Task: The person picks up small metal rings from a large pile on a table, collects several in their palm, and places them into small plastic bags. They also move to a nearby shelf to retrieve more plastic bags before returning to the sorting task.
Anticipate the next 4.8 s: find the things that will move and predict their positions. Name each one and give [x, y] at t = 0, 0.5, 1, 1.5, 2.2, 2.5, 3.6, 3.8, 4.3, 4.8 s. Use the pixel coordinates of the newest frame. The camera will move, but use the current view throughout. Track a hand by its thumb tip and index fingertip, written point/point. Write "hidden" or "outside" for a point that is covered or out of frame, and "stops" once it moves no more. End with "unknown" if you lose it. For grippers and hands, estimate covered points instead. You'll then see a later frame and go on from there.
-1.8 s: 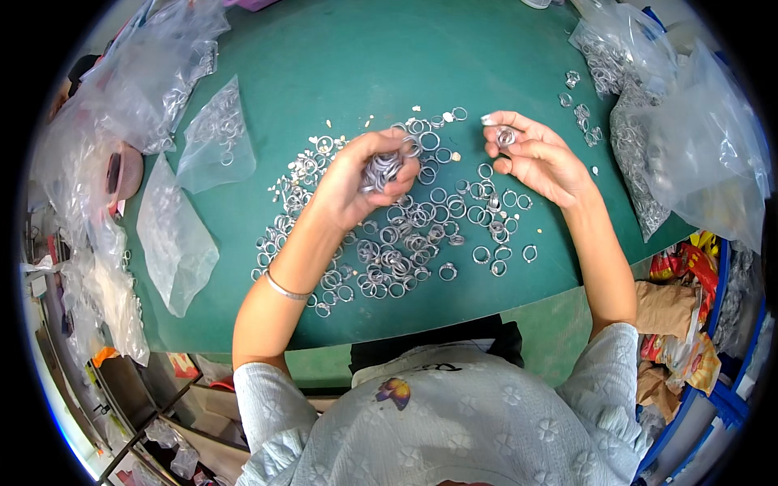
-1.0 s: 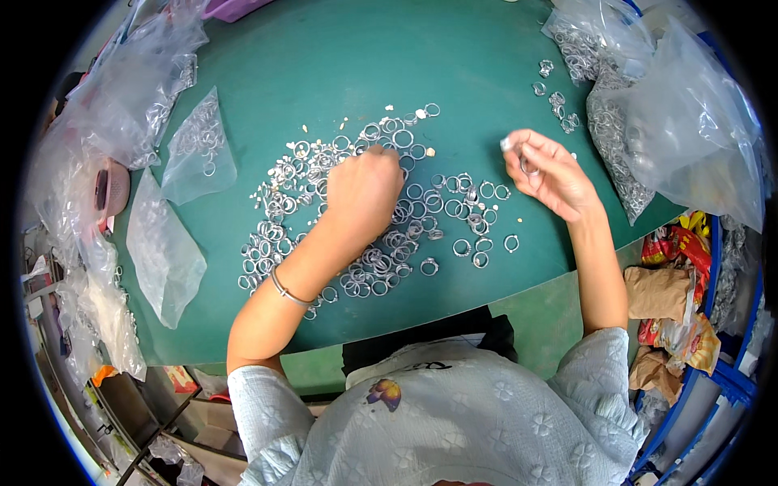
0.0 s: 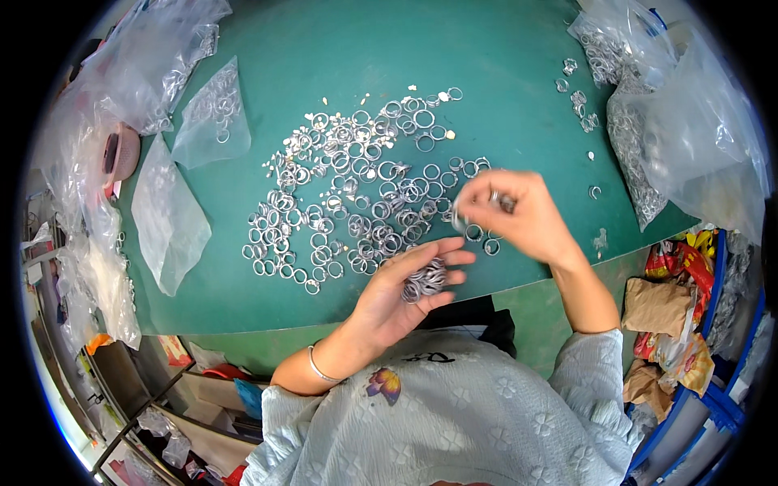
handful of silver rings: [424, 279] [438, 272] [410, 227] [380, 181] [385, 249] [389, 265] [467, 184] [479, 173] [514, 171] [518, 160]
left hand: [421, 235]/[456, 244] [435, 233]/[456, 239] [422, 202]/[417, 191] [414, 180]/[414, 178] [385, 206]/[399, 225] [390, 240]/[415, 227] [468, 159]/[499, 125] unknown
right hand: [463, 213]/[461, 210] [465, 257]/[453, 236] [457, 185]/[462, 175] [449, 198]/[451, 190] [435, 189]/[431, 177] [441, 183]/[439, 170] [454, 140]/[430, 132] [480, 137]/[467, 134] [513, 140]/[499, 132] [521, 129]/[507, 123]

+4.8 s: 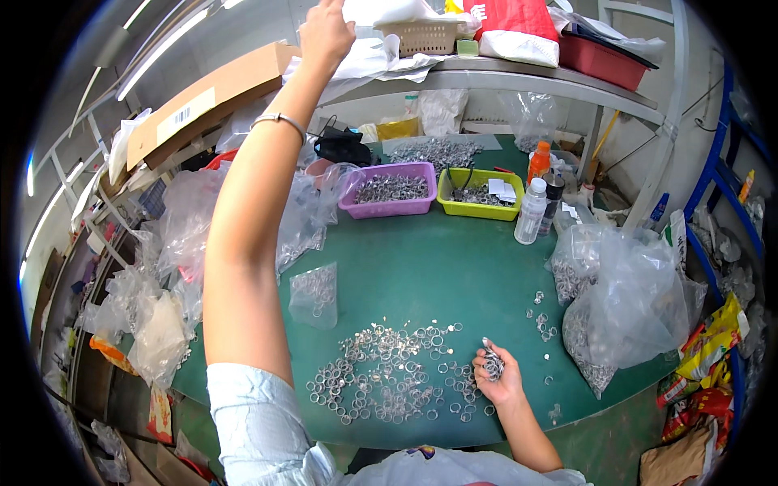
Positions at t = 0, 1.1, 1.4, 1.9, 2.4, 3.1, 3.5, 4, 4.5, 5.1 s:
white plastic sheets: [387, 11] [407, 9] [406, 8] [411, 4] [401, 4] [382, 1] [374, 1] [370, 5] [370, 5] hidden
left hand: [352, 16]/outside [373, 9]/[376, 4] [370, 6]/[375, 4] outside [381, 15]/[383, 15] [436, 26]/[447, 15] [438, 22]/[439, 17] [440, 15]/[430, 5] outside outside

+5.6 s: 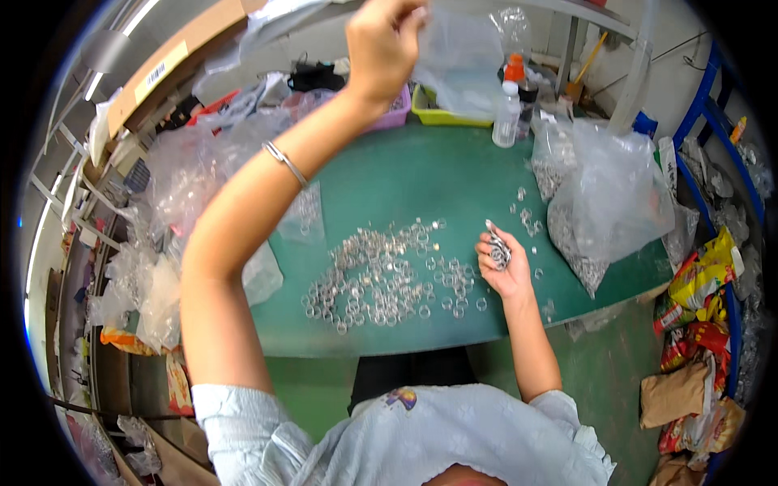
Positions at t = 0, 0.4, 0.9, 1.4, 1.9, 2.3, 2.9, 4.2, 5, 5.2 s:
handful of silver rings: [500, 252] [481, 292] [483, 298] [488, 302] [496, 296] [499, 298] hidden [508, 252] [413, 189] [390, 184]
small clear plastic bag: [462, 67] [473, 257] [465, 249] [467, 250] [470, 238] [463, 225] [468, 219] [473, 214] [400, 165] [379, 171]
left hand: [416, 14]/[420, 4] [479, 268]/[480, 257] [461, 286]/[468, 267] [466, 278]/[461, 278] [485, 280]/[477, 274] [490, 266]/[492, 260] [493, 255]/[493, 250] [487, 236]/[492, 226] [364, 132]/[365, 124] [339, 152]/[340, 146]
right hand: [496, 230]/[487, 228] [477, 268]/[468, 271] [474, 273]/[469, 280] [480, 276]/[476, 285] [489, 275]/[486, 282] [493, 275]/[494, 260] [498, 263]/[504, 243] [490, 230]/[482, 234] [401, 166]/[396, 154] [389, 168]/[382, 160]

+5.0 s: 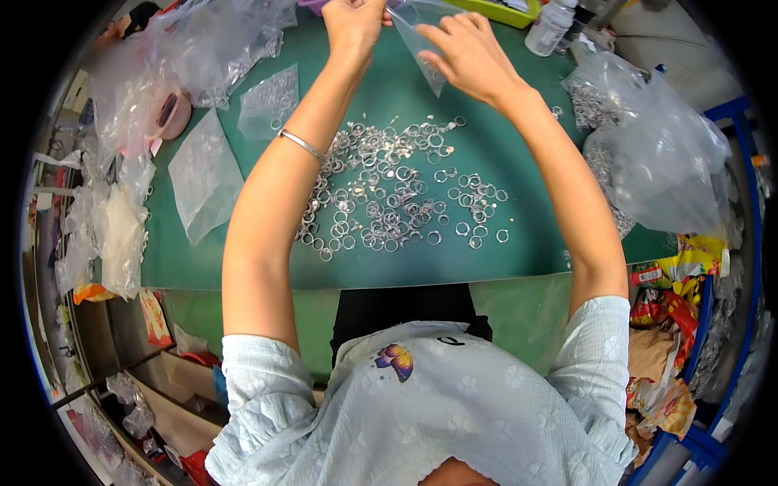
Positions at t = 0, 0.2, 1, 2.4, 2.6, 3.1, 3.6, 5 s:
handful of silver rings: [434, 75] [403, 64] [389, 85] stops
small clear plastic bag: [423, 43] [393, 46] [357, 103] stops
left hand: outside [337, 19]/[339, 12] [366, 223]/[375, 200] [378, 206]/[375, 198] [372, 203]/[375, 191] [382, 211]/[384, 194] [355, 182]/[374, 160] [373, 156]/[373, 145]
right hand: [431, 42]/[425, 27] [411, 43]/[403, 31] [453, 217]/[447, 207] [436, 192]/[433, 181] [438, 192]/[434, 180] [405, 212]/[404, 197] [422, 154]/[415, 133] [447, 156]/[451, 149]

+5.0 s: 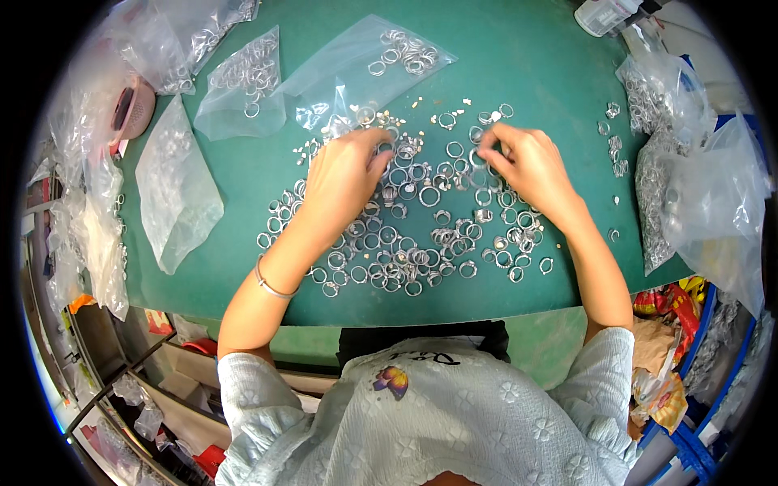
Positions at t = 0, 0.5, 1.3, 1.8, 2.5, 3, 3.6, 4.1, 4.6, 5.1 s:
left hand: [390, 154]/[389, 137] [366, 182]/[364, 165] [445, 136]/[444, 128] outside [429, 134]/[443, 134] [422, 184]/[421, 164] [390, 169]/[386, 154] [363, 185]/[365, 172] [361, 210]/[366, 197] [357, 175]/[356, 158]
right hand: [487, 157]/[492, 146] [504, 140]/[508, 145] [484, 176]/[483, 151] [487, 180]/[491, 167] [548, 139]/[535, 130] [513, 145]/[484, 123] [451, 151]/[456, 146] [444, 153]/[445, 147] [459, 158]/[459, 148] [502, 131]/[484, 120]

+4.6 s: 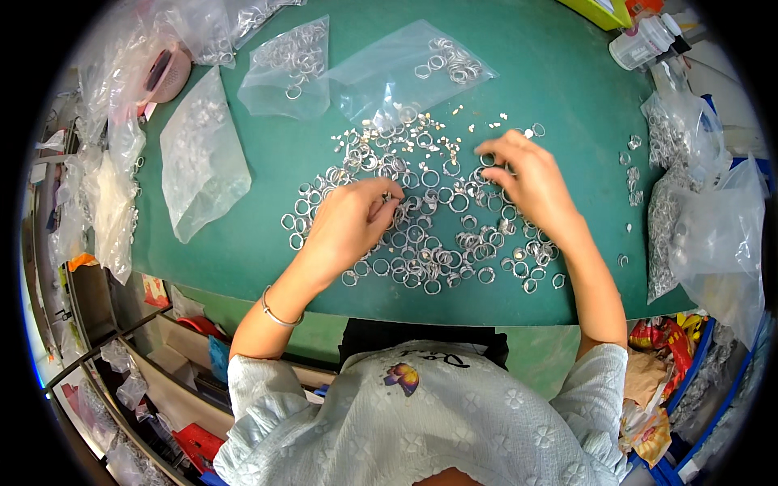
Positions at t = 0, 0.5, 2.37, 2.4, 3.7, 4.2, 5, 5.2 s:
small bunch of silver rings: hidden [534, 163] [503, 180] [508, 179] hidden [498, 184] [449, 126] [453, 144]
left hand: [390, 205]/[397, 193] [390, 171]/[391, 155] [395, 191]/[394, 173] [395, 191]/[394, 172] [370, 184]/[367, 171] [372, 180]/[364, 160] [355, 197]/[345, 179] [359, 166]/[355, 142]
right hand: [489, 168]/[489, 159] [533, 148]/[518, 135] [475, 192]/[477, 188] [482, 190]/[486, 187] [453, 195]/[443, 179] [469, 192]/[464, 177] [427, 136]/[423, 129] [451, 118]/[436, 120]

